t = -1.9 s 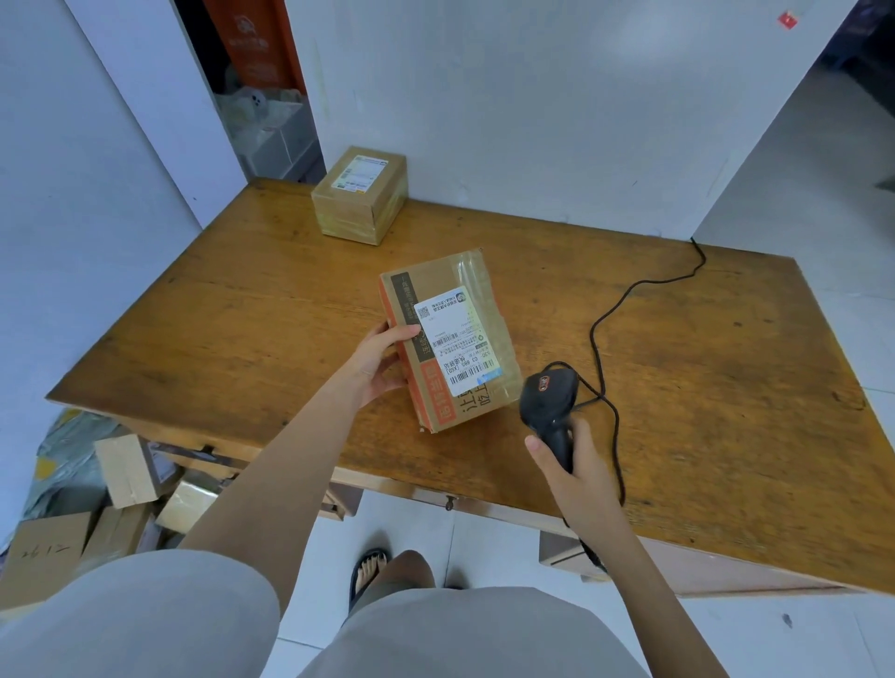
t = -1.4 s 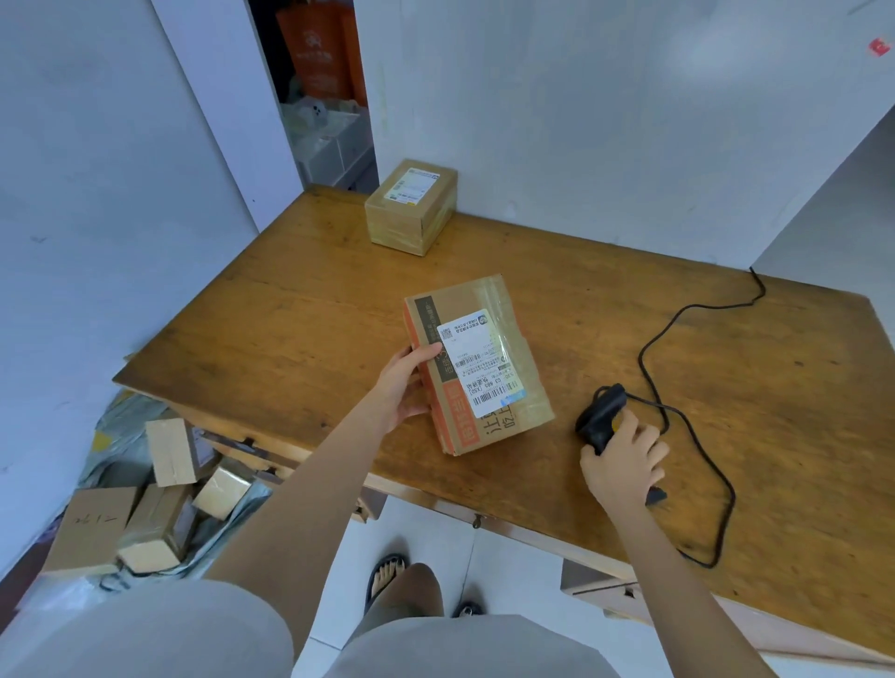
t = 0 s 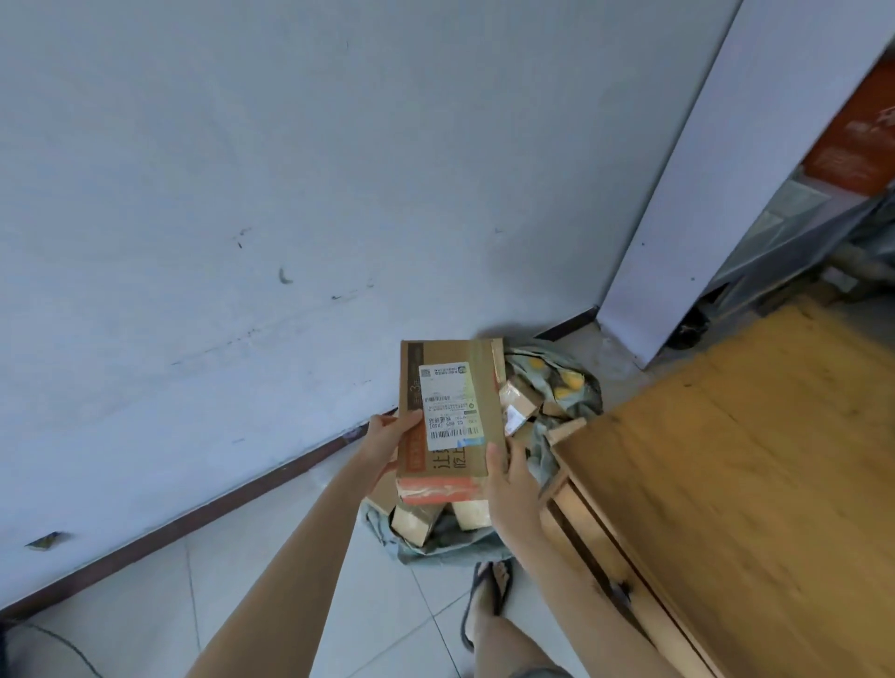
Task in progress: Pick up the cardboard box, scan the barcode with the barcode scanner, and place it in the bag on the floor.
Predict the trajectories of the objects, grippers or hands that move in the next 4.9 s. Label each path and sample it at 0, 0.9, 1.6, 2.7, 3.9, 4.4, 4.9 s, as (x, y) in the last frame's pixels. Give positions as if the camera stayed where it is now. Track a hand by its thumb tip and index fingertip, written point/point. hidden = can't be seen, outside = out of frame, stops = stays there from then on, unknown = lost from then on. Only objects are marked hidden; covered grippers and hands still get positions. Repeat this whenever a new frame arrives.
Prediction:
cardboard box with orange edge: (450, 417) (432, 382) (452, 409) hidden hidden (433, 413) (433, 413)
left hand: (423, 413)/(407, 424) (412, 357)/(408, 356) (425, 392)/(433, 379) (643, 421)/(636, 431) outside outside outside
right hand: (492, 443)/(495, 429) (443, 375)/(448, 379) (441, 411)/(459, 414) (704, 456)/(700, 460) outside outside outside

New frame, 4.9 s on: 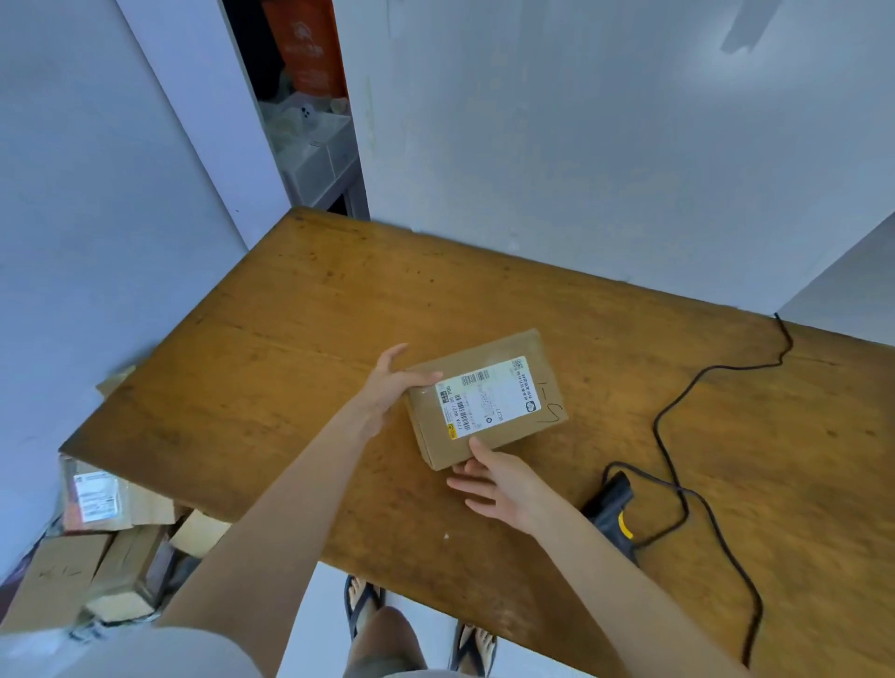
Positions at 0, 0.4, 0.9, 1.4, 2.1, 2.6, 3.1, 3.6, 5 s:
plain cardboard box with white label: (484, 397) (465, 394) (480, 416) (483, 412) (489, 407) (493, 409) (488, 406) (468, 378) (73, 352)
black corded barcode scanner: (611, 517) (611, 517) (616, 529) (594, 507) (578, 519) (607, 509) (633, 501) (631, 520) (631, 520)
left hand: (442, 377)/(418, 351) (455, 344)/(406, 327) (519, 345)/(460, 324) (499, 365)/(489, 330) (517, 367)/(518, 329) (517, 367)/(517, 330) (510, 367)/(505, 333) (440, 347)/(429, 331) outside
right hand: (466, 442)/(468, 471) (506, 478)/(527, 492) (591, 553)/(628, 527) (575, 536)/(578, 513) (563, 559)/(555, 507) (576, 526)/(602, 512) (606, 516)/(645, 500) (547, 458)/(567, 428) outside

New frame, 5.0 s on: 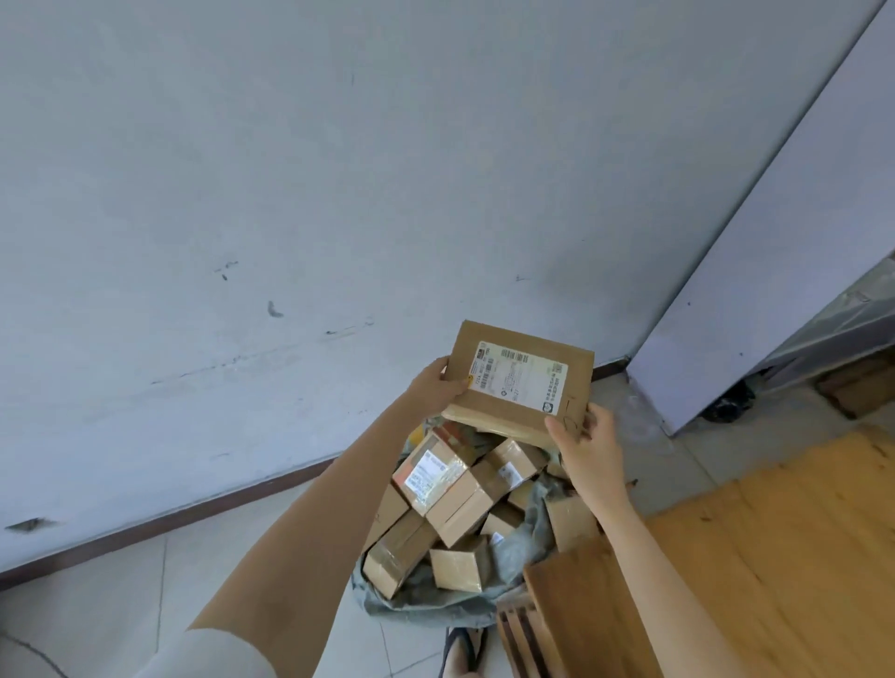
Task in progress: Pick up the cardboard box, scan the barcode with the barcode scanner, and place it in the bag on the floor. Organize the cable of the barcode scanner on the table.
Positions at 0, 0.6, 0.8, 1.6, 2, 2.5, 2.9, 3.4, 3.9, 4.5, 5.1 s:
plain cardboard box with white label: (519, 384) (468, 415) (468, 415) (468, 415) (468, 415) hidden hidden hidden hidden hidden hidden
left hand: (465, 385)/(459, 364) (461, 366)/(459, 357) (471, 356)/(478, 358) (740, 646)/(709, 657) outside outside outside outside unknown
right hand: (546, 420)/(573, 404) (545, 418)/(549, 417) (548, 412)/(549, 415) outside outside unknown

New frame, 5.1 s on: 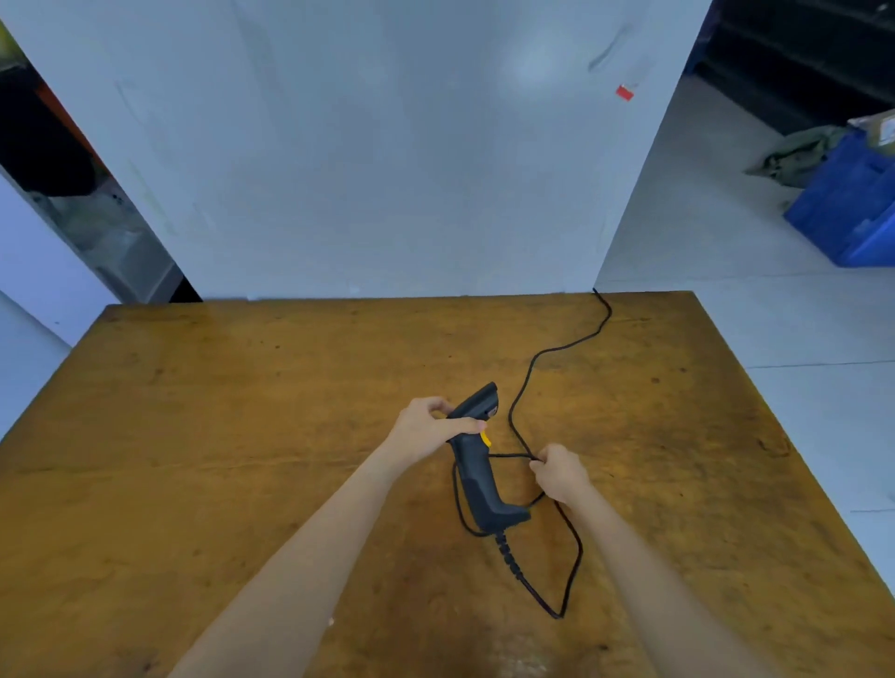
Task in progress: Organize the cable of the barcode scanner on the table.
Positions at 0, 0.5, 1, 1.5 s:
black corded barcode scanner: (475, 461) (533, 401) (553, 371) (552, 367)
left hand: (483, 419)/(460, 423) (549, 365)/(533, 370) (570, 338)/(552, 344) (563, 335)/(539, 330)
right hand: (533, 459)/(540, 465) (587, 407)/(589, 416) (608, 376)/(609, 381) (604, 375)/(611, 372)

